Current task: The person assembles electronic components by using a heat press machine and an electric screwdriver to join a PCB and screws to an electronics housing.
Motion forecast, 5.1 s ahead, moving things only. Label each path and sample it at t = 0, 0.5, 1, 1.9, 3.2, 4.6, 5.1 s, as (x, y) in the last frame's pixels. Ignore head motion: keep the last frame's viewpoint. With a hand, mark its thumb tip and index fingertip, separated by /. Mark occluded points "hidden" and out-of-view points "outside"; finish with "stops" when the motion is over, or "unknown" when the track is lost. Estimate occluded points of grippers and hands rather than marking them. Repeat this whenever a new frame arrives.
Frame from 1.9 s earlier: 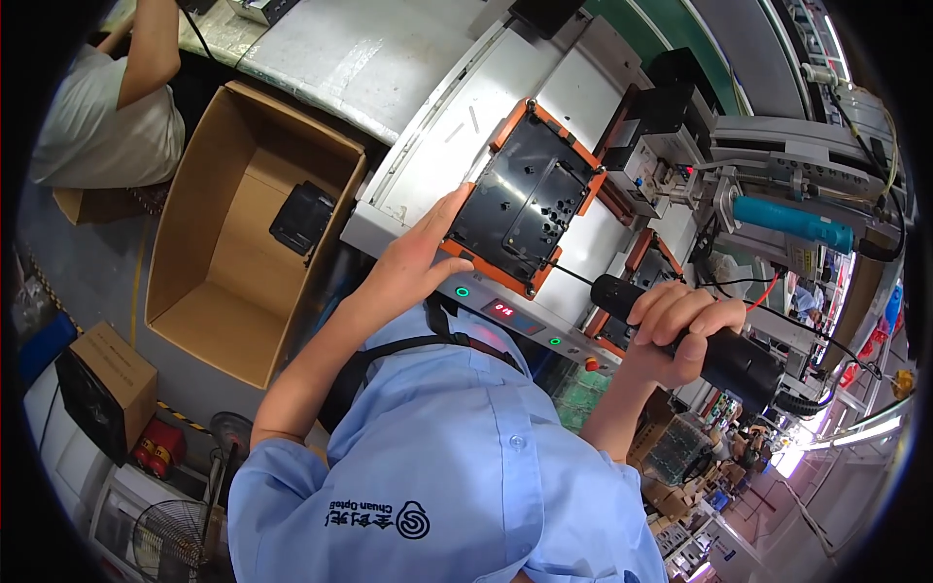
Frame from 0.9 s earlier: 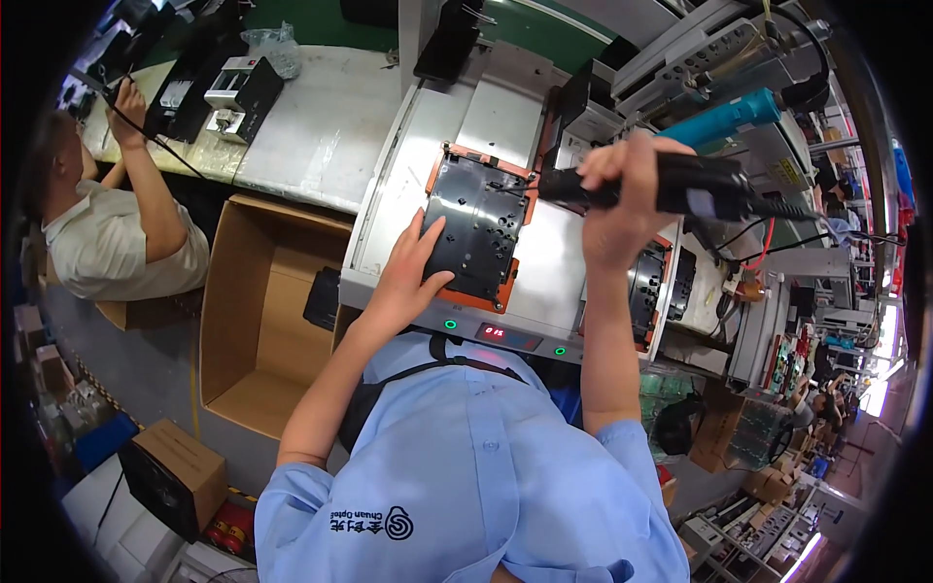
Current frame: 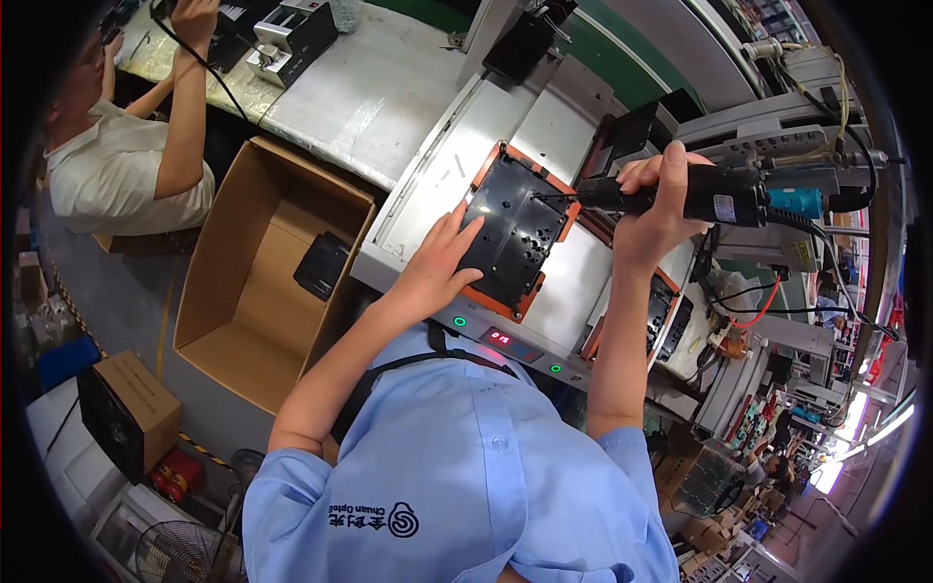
black electric screwdriver: (674, 194) (668, 190) (698, 214) (663, 192) (747, 400) (703, 331) (691, 317)
right hand: (674, 149)/(670, 159) (646, 154)/(655, 163) (705, 178)/(704, 181) (619, 166)/(642, 170) (772, 398)/(768, 391) (724, 329)/(716, 328) (698, 314)/(689, 311)

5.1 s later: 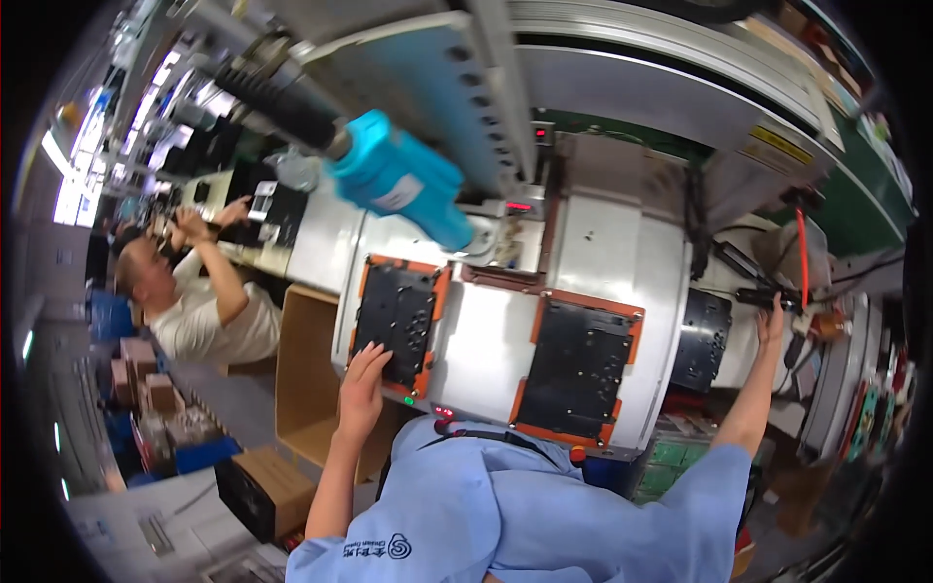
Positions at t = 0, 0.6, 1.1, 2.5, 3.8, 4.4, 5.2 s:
black electronics housing: (395, 322) (395, 322) (395, 322) (402, 323) (459, 353) (562, 351) (567, 360)
left hand: (374, 374)/(386, 356) (355, 340)/(351, 323) (363, 338)/(360, 321) (383, 340)/(369, 316) (349, 328)/(372, 317) stops
right hand: (773, 290)/(763, 289) (629, 408)/(630, 388) (634, 389)/(646, 375) (453, 275)/(456, 261) (488, 377)/(519, 357) (579, 376)/(626, 365) (584, 375)/(633, 362)

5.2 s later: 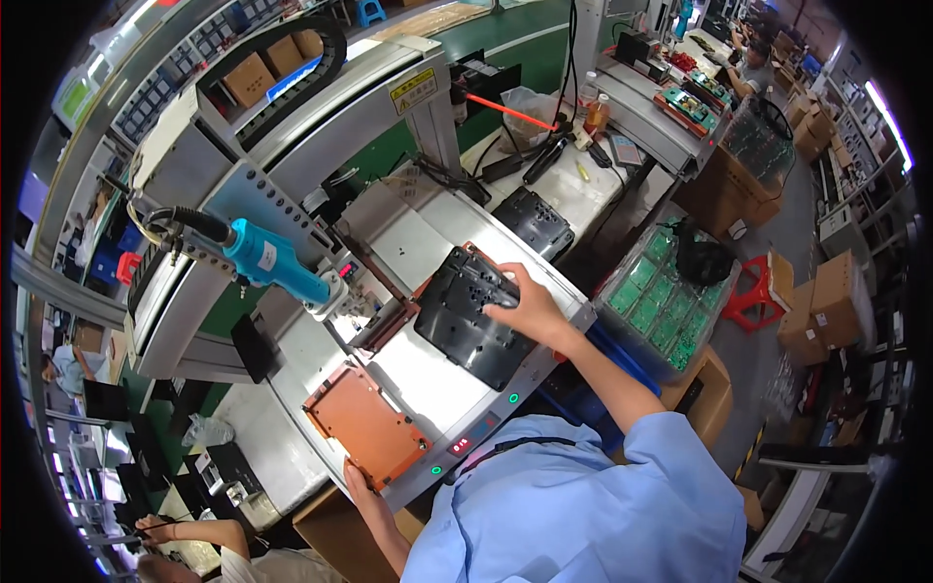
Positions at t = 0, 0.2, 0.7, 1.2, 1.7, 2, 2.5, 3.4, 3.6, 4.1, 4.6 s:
black electronics housing: (472, 315) (511, 257) (539, 206) (545, 227) hidden hidden hidden hidden hidden hidden hidden
black electronics housing: (478, 324) (515, 269) (540, 217) hidden hidden hidden hidden hidden hidden hidden hidden
left hand: (349, 469)/(352, 454) (349, 470)/(352, 455) (340, 473)/(345, 460) (337, 476)/(342, 465) (364, 484)/(371, 466) (400, 528)/(402, 519) (460, 521)/(459, 522) (426, 492)/(402, 498) (430, 495)/(409, 501) (426, 499)/(410, 494) (426, 503)/(415, 499)
right hand: (490, 308)/(505, 268) (538, 247)/(552, 212) (552, 199)/(559, 176) (576, 210)/(583, 197) (618, 358)/(615, 361) (581, 382)/(578, 384) (550, 411)/(552, 410) (528, 429)/(527, 427) (527, 430)/(527, 426) (522, 427)/(522, 420) (524, 422)/(523, 415)

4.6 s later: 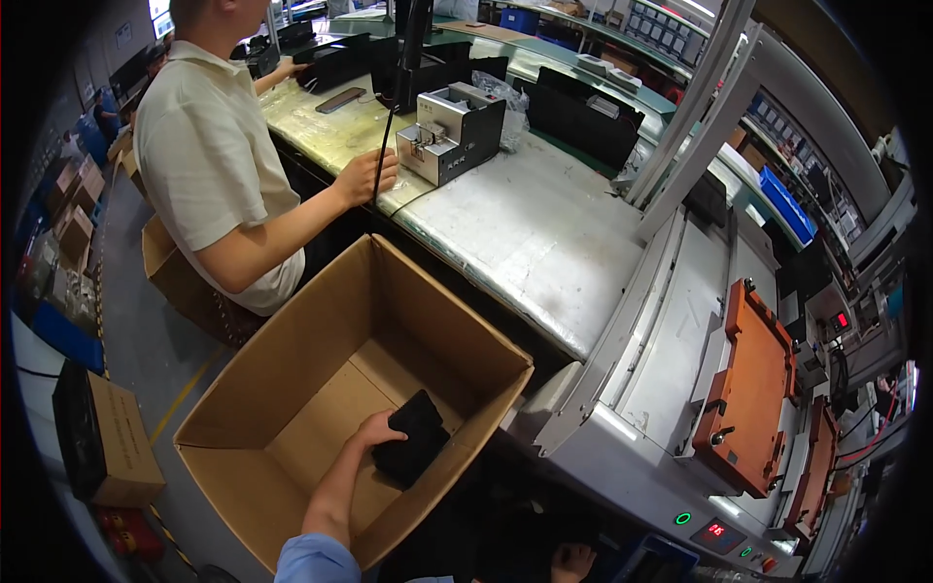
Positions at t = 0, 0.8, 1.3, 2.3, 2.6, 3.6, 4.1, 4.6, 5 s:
black ribbed housing: (411, 436) (562, 282) (570, 293) stops
black ribbed housing: hidden (412, 446) (412, 446) (402, 346) (565, 270) (407, 219) outside outside outside
left hand: (402, 440)/(401, 422) (540, 253)/(535, 243) (399, 381)/(391, 369) (372, 349)/(380, 329) (557, 251)/(542, 225) (377, 239)/(381, 205) (476, 582)/(479, 548) outside/(530, 572) outside
right hand: (557, 550)/(563, 546) (560, 550)/(563, 548) (568, 549)/(571, 547) (564, 545)/(568, 543) (561, 549)/(563, 547) outside outside outside outside

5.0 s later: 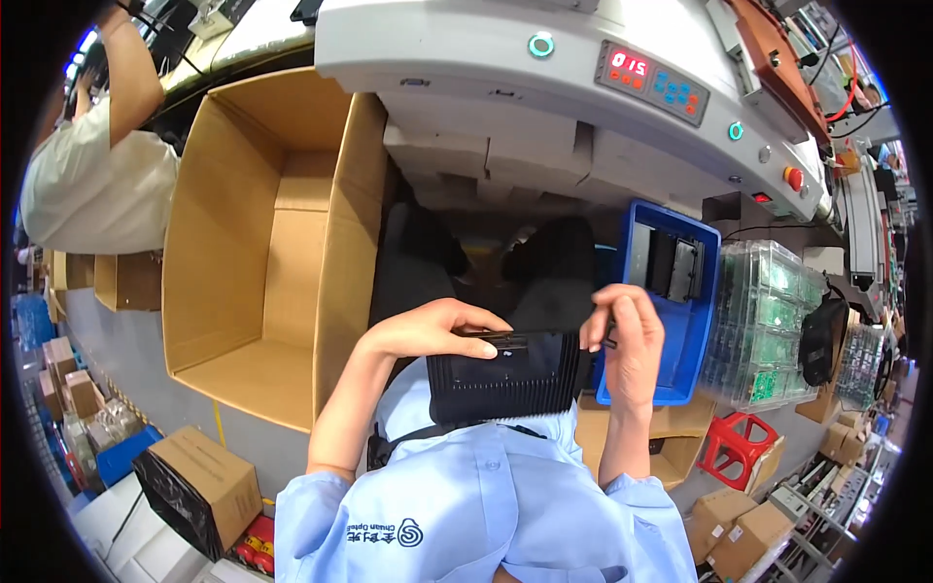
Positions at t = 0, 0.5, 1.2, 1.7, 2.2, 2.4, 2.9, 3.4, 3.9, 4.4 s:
black ribbed housing: (504, 376) (500, 394) (512, 392) (515, 388) (518, 367) (519, 355) (508, 356) (510, 340) (546, 289) (630, 221)
small clear plastic insert: (605, 343) (519, 359) (517, 358) (514, 363) (515, 330) (530, 320) hidden hidden hidden hidden
black cover panel with icons: hidden hidden hidden (678, 264) (685, 267) (682, 265) (534, 341) (537, 320) (546, 271) hidden
left hand: (494, 352)/(509, 332) (512, 371)/(525, 349) (505, 359)/(514, 349) (497, 367)/(509, 341) (465, 332)/(485, 314) (482, 285)/(502, 291) (508, 290)/(520, 291) (511, 297)/(520, 275) (522, 286)/(517, 251) (582, 344)/(630, 313)
right hand: (622, 299)/(599, 298) (530, 358)/(533, 339) (525, 364)/(530, 338) (667, 262)/(691, 262) (684, 263)/(696, 257) (685, 272)/(686, 262) (551, 371)/(543, 360) (598, 308)/(563, 289) (570, 281)/(588, 249) (644, 288)/(639, 256)

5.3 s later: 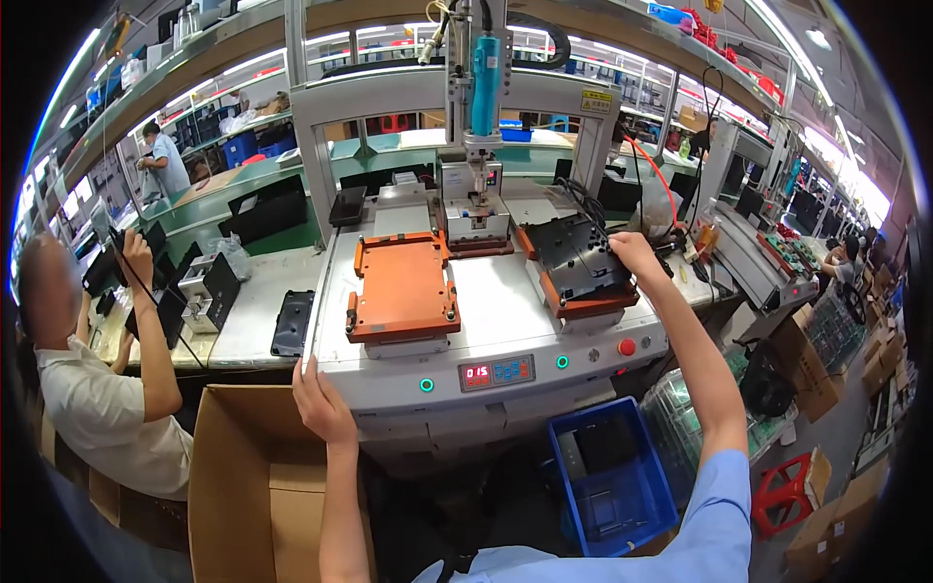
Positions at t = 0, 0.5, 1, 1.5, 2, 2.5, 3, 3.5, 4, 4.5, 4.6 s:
right hand: (609, 243)/(605, 248) (622, 273)/(622, 280) (628, 290)/(630, 284) (580, 218)/(597, 220) (579, 224)/(585, 230) (581, 253)/(581, 259) (552, 388)/(565, 363) (555, 389)/(569, 363) unknown

